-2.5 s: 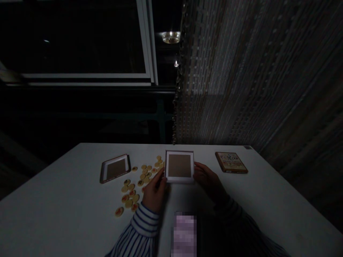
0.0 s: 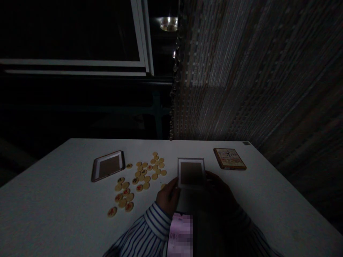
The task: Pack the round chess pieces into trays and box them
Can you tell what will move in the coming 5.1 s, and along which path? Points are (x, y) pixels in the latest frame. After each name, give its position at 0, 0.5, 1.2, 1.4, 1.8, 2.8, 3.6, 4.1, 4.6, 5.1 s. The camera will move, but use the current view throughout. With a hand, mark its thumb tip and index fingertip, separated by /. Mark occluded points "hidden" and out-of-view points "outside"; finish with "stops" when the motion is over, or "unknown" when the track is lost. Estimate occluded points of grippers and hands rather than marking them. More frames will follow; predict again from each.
square white tray with brown base: (191, 173) (190, 174) (190, 176) (190, 177) (190, 178) (191, 182) stops
left hand: (178, 189)/(178, 178) (178, 189)/(179, 179) (177, 191)/(180, 181) (177, 192)/(179, 181) (177, 194)/(179, 183) stops
right hand: (206, 182)/(204, 172) (205, 182)/(203, 173) (204, 184)/(201, 174) (204, 185)/(200, 175) (203, 186)/(201, 176) (205, 189)/(203, 180) stops

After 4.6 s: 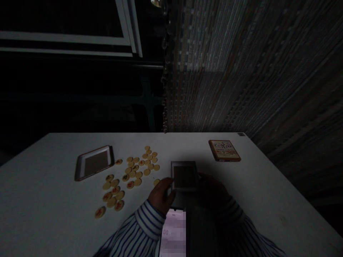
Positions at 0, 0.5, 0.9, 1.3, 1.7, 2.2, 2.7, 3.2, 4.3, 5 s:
left hand: (172, 191)/(174, 180) (172, 190)/(174, 180) (172, 191)/(174, 179) (173, 191)/(174, 179) (171, 188)/(172, 177) (170, 186)/(169, 175) (164, 183)/(164, 174) (153, 191)/(153, 181) (103, 215)/(102, 202) (100, 219)/(98, 207)
right hand: (200, 180)/(196, 173) (200, 181)/(196, 174) (200, 182)/(196, 174) (200, 181)/(197, 173) (202, 178)/(201, 168) (202, 179)/(199, 169) (203, 176)/(202, 167) (204, 174)/(202, 166) (171, 181)/(167, 174) (140, 195)/(137, 187)

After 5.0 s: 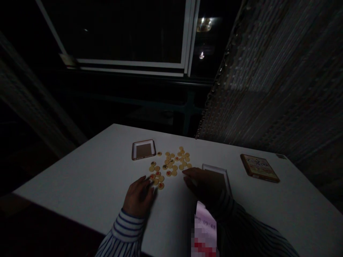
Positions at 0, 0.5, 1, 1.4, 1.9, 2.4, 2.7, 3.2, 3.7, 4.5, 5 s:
round chess piece with red character: (161, 186) (161, 186) (161, 186) (161, 186) (161, 187) (161, 188) (161, 188) (162, 189) (166, 191) (171, 192) (176, 190)
left hand: (152, 189)/(151, 180) (159, 190)/(159, 183) (160, 191)/(159, 182) (160, 191)/(160, 183) (160, 192)/(160, 183) (160, 191)/(160, 184) (161, 191)/(161, 183) (162, 192)/(161, 184) (166, 194)/(166, 186) (171, 196)/(171, 187) (176, 195)/(176, 185)
right hand: (187, 178)/(183, 173) (171, 186)/(169, 182) (171, 190)/(167, 184) (171, 191)/(167, 185) (171, 190)/(167, 185) (171, 189)/(167, 185) (172, 188)/(167, 185) (173, 187)/(169, 182) (184, 189)/(179, 181) (201, 207)/(192, 187) (202, 198)/(196, 184)

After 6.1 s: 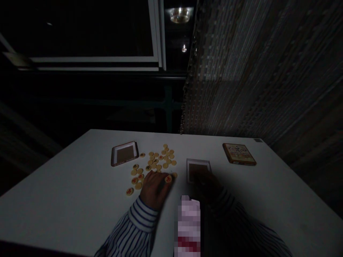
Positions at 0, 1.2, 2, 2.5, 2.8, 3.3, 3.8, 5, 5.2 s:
square white tray with brown base: (199, 171) (199, 171) (199, 171) (199, 171) (199, 171) (199, 171) (198, 171) (194, 167) (194, 167)
round chess piece with red character: (168, 179) (187, 167) (196, 171) hidden hidden hidden hidden hidden hidden
left hand: (169, 183)/(169, 176) (188, 169)/(189, 163) (194, 172)/(197, 169) (195, 173)/(197, 170) (195, 173)/(197, 171) (187, 174)/(188, 169) (186, 175)/(188, 169) (184, 171)/(186, 170) (184, 171)/(186, 170)
right hand: (195, 176)/(190, 174) (199, 173)/(194, 171) (202, 176)/(197, 171) (200, 178)/(196, 170) (200, 179)/(196, 171) (211, 175)/(206, 170) (213, 175)/(210, 171) (204, 176)/(202, 174) (204, 177)/(201, 175)

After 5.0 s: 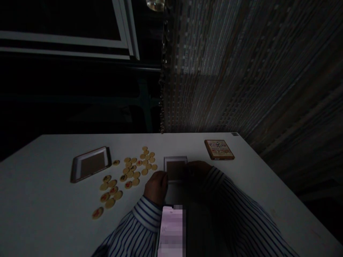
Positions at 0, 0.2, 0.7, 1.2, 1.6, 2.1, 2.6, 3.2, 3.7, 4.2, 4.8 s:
left hand: (165, 176)/(168, 174) (165, 176)/(168, 174) (165, 176)/(168, 174) (165, 176)/(168, 174) (165, 176)/(167, 174) (165, 176)/(167, 174) (165, 176)/(168, 174) (165, 181)/(167, 177) (165, 187)/(167, 179) (159, 186)/(158, 180) (154, 186)/(152, 179)

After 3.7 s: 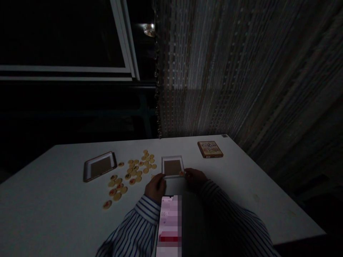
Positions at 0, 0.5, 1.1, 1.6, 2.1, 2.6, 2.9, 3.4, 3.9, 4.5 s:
left hand: (163, 181)/(165, 175) (158, 180)/(158, 176) (154, 181)/(152, 176) (152, 180)/(152, 175) (159, 183)/(161, 178) (155, 185)/(157, 181) (146, 189)/(147, 188) (121, 199)/(120, 195) (108, 207)/(102, 202) (108, 207)/(105, 201)
right hand: (187, 176)/(184, 171) (186, 176)/(182, 172) (185, 175)/(182, 172) (185, 174)/(183, 171) (186, 175)/(183, 171) (187, 173)/(185, 167) (181, 175)/(178, 172) (160, 182)/(157, 180) (140, 192)/(137, 189) (126, 205)/(122, 200)

